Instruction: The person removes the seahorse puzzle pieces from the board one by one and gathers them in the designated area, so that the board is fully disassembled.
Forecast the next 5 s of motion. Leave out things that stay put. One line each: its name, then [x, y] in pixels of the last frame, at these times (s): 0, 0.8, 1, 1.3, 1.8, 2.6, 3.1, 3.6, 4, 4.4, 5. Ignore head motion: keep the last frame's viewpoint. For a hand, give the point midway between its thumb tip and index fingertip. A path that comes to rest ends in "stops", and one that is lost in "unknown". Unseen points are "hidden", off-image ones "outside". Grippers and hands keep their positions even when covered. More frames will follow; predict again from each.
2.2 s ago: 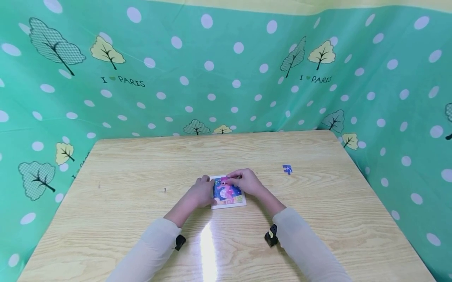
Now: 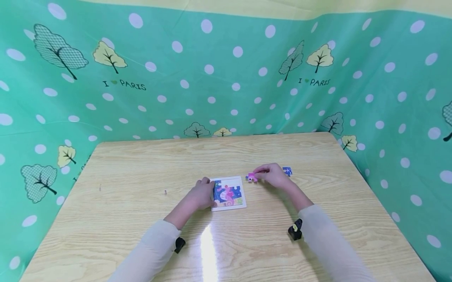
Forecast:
pink seahorse head puzzle piece: [252, 177] [267, 177] [270, 176] [272, 176] [275, 174] stops
right hand: [252, 175] [267, 175] [270, 174] [273, 173] [276, 171] [277, 170] [275, 170] [274, 173] [274, 173] [274, 172] [275, 167]

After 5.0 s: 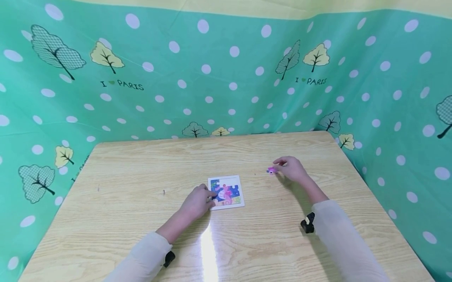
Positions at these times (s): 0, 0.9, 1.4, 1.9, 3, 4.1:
right hand: [273, 165] [251, 173] [238, 176] [227, 178] [213, 184] [216, 187]

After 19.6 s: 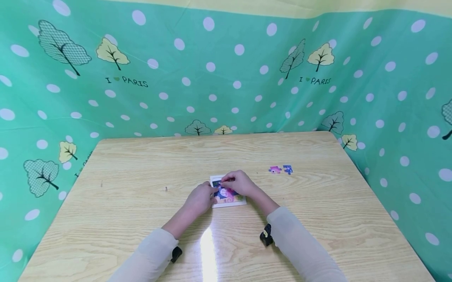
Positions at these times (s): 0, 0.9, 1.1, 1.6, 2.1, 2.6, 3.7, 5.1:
blue and green corner puzzle piece: [217, 183] [220, 174] [223, 172] [235, 168] [248, 169] [253, 171] stops
right hand: [218, 184] [221, 178] [224, 176] [236, 172] [249, 173] [254, 175] stops

